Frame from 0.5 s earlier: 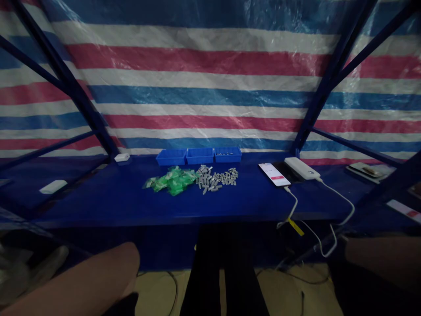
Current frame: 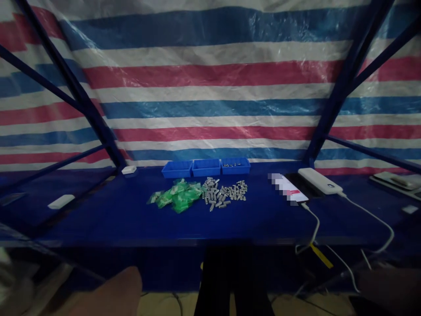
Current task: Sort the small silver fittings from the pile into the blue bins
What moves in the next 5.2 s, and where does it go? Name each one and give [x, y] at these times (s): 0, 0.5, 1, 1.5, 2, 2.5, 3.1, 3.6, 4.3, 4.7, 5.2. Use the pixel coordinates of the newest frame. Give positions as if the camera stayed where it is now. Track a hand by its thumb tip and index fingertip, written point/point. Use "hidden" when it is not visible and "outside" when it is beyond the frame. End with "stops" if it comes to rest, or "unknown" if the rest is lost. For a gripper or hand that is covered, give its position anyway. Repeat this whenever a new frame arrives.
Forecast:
small silver fitting: hidden hidden hidden hidden [235, 182] [235, 182] [237, 178] [237, 173] [231, 168] [234, 161] hidden

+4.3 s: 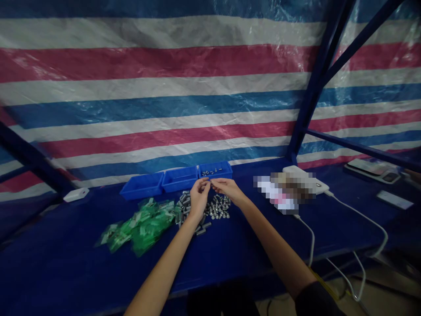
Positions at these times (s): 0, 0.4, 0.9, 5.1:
small silver fitting: [210, 181] [213, 172] hidden hidden
left hand: [209, 183]/[208, 179] [218, 197]/[219, 195] [201, 188]/[205, 184] unknown
right hand: [212, 181]/[210, 182] [216, 177]/[215, 169] [217, 199]/[216, 195] [216, 198]/[216, 196]

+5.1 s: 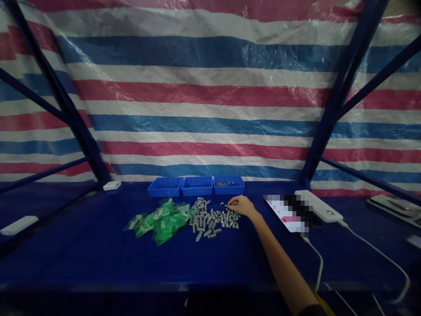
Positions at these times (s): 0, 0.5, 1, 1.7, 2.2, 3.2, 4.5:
small silver fitting: [226, 205] [226, 205] [227, 206] [224, 193] [221, 188] [223, 190] hidden
right hand: [228, 207]/[228, 206] [228, 207]/[228, 206] [229, 207]/[229, 206] [224, 199]/[223, 193] [222, 196]/[221, 189] [223, 196]/[221, 189] [232, 191]/[232, 192]

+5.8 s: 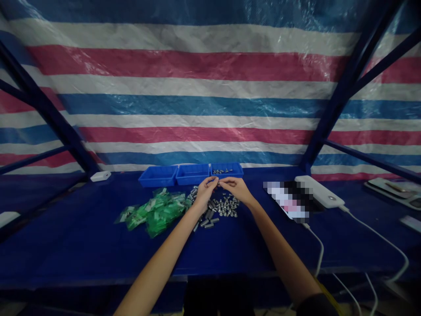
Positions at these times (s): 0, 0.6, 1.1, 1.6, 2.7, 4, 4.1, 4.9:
small silver fitting: [218, 181] [222, 179] [221, 179] [229, 175] hidden hidden hidden hidden
left hand: [220, 178]/[218, 178] [221, 181]/[222, 180] [222, 182]/[222, 180] [224, 193]/[225, 193] [221, 187]/[220, 185] [233, 199]/[231, 193] [234, 201]/[232, 195] [226, 195]/[225, 197]
right hand: [220, 184]/[219, 182] [223, 179]/[222, 179] [222, 180]/[221, 179] [229, 177]/[229, 175] [226, 177]/[223, 177] [228, 178]/[227, 178] [229, 177]/[228, 174] [228, 194]/[227, 193]

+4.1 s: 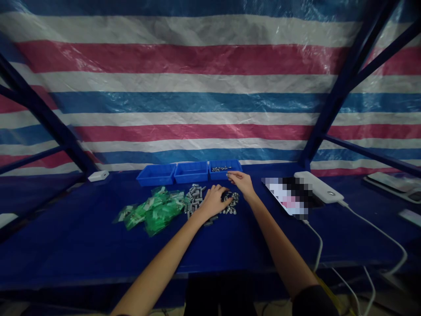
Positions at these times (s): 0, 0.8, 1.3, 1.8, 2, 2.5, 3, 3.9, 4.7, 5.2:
small silver fitting: hidden [225, 190] [226, 187] [225, 184] [223, 181] [222, 178] [219, 176] hidden hidden hidden
left hand: [232, 199]/[230, 193] [225, 193]/[224, 195] [223, 191]/[223, 190] [221, 187]/[222, 185] [221, 187]/[222, 182] [221, 182]/[221, 179] [220, 178]/[220, 178] [216, 181]/[218, 178] [225, 194]/[224, 195] [225, 192]/[224, 196]
right hand: [227, 174]/[226, 172] [227, 191]/[226, 190] [229, 191]/[226, 187] [227, 188]/[225, 183] [226, 184]/[223, 180] [224, 179]/[223, 174] [220, 180]/[218, 176] [227, 172]/[228, 163] [229, 194]/[231, 190] [227, 191]/[228, 191]

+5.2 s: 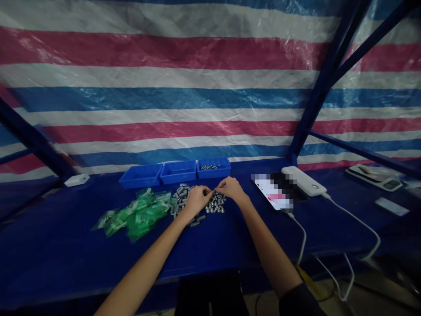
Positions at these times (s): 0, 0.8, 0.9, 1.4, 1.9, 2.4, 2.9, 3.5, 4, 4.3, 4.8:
small silver fitting: [215, 190] [212, 179] [212, 178] [209, 176] [205, 175] [212, 169] hidden hidden hidden hidden hidden
left hand: [213, 191]/[212, 196] [214, 187]/[213, 186] [214, 185]/[212, 184] [209, 180]/[208, 177] [206, 177]/[207, 179] [206, 180]/[207, 178] [213, 191]/[213, 192] [211, 188]/[212, 186] [212, 190]/[213, 189] [211, 190]/[213, 188] [210, 183]/[209, 188]
right hand: [216, 190]/[216, 190] [212, 177]/[214, 181] [211, 176]/[213, 180] [209, 175]/[208, 175] [207, 174]/[205, 175] [212, 174]/[213, 168] [216, 192]/[215, 189] [217, 189]/[212, 185] [217, 190]/[217, 188] [214, 190]/[215, 189] [211, 184]/[209, 183]

